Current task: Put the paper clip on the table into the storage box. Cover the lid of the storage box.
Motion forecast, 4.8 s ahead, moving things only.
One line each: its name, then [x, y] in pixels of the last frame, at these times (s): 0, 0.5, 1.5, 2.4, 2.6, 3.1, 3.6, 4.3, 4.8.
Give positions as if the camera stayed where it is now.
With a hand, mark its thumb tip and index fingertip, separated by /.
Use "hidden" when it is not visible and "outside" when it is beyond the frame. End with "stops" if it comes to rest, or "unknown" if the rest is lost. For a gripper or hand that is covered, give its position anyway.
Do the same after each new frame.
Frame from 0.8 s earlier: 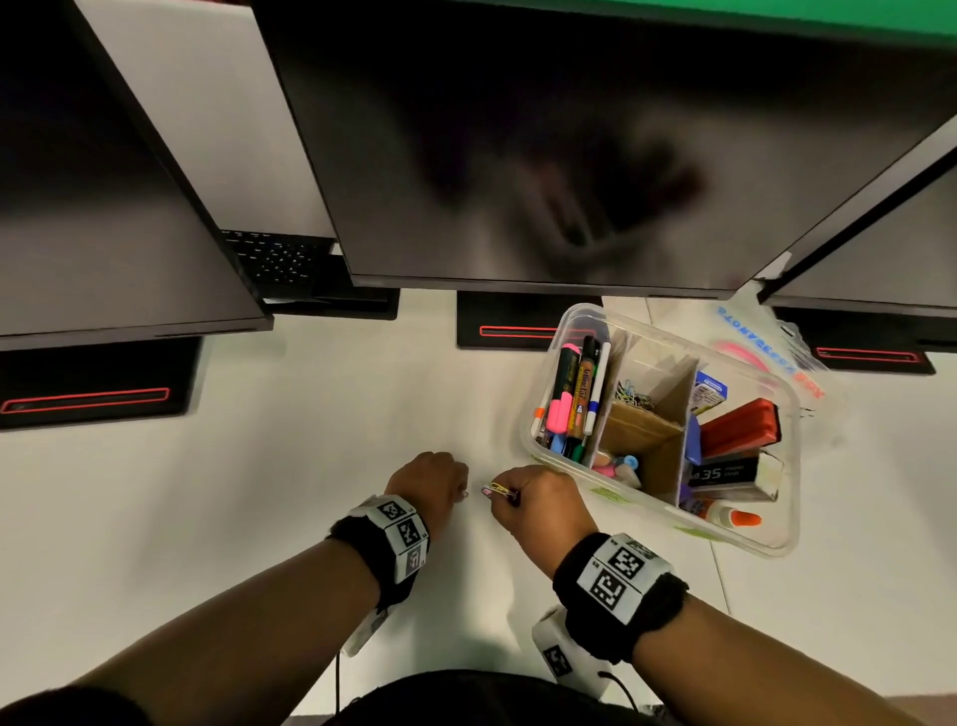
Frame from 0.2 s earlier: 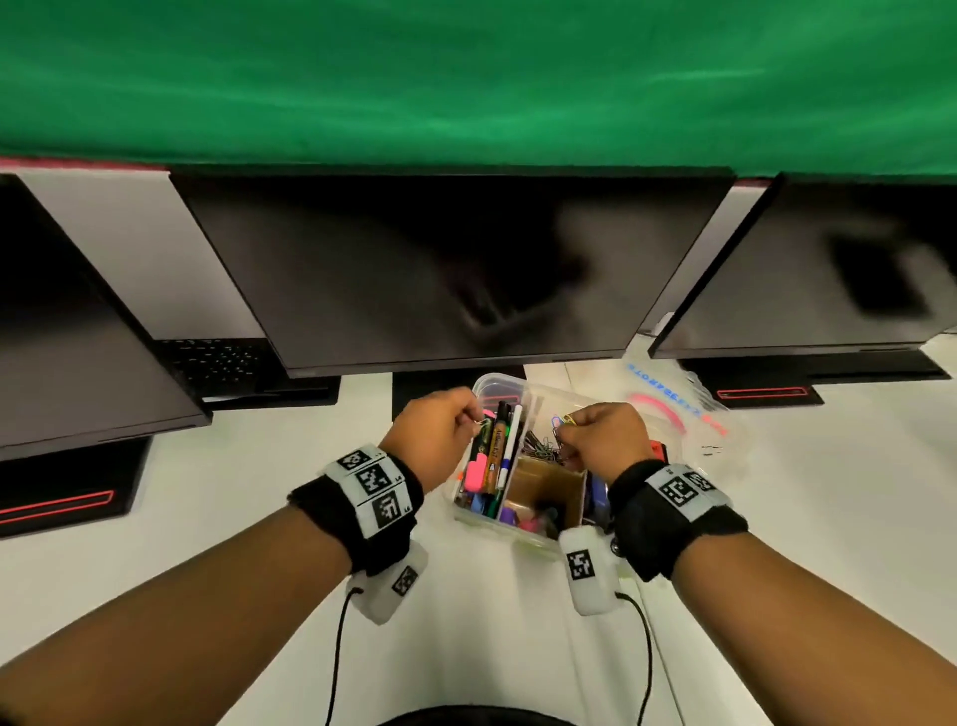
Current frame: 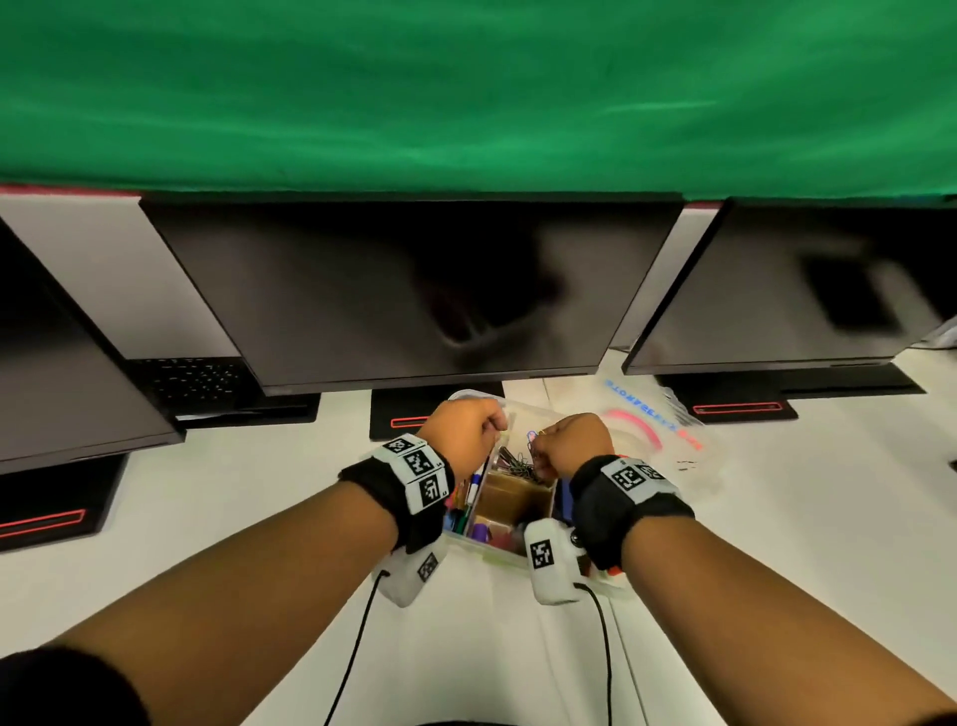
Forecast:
clear storage box with stationery: [526, 494] [532, 492] [470, 495] [370, 528] stops
clear lid with pink handle: [646, 430] [646, 430] [654, 448] [453, 394] [371, 410] [373, 482] [384, 503] stops
left hand: [488, 423]/[504, 423] [444, 456]/[456, 424] [335, 507]/[361, 458] [246, 512]/[223, 454] [251, 461]/[221, 414] [226, 486]/[222, 492] [252, 505]/[237, 493] [239, 503]/[224, 479] [248, 504]/[222, 471]
right hand: [532, 437]/[530, 443] [627, 430]/[619, 429] [637, 535]/[642, 517] [510, 362]/[536, 361] [462, 317]/[474, 315] [471, 471]/[475, 433] [485, 505]/[502, 470] [480, 503]/[500, 462] [480, 506]/[503, 459]

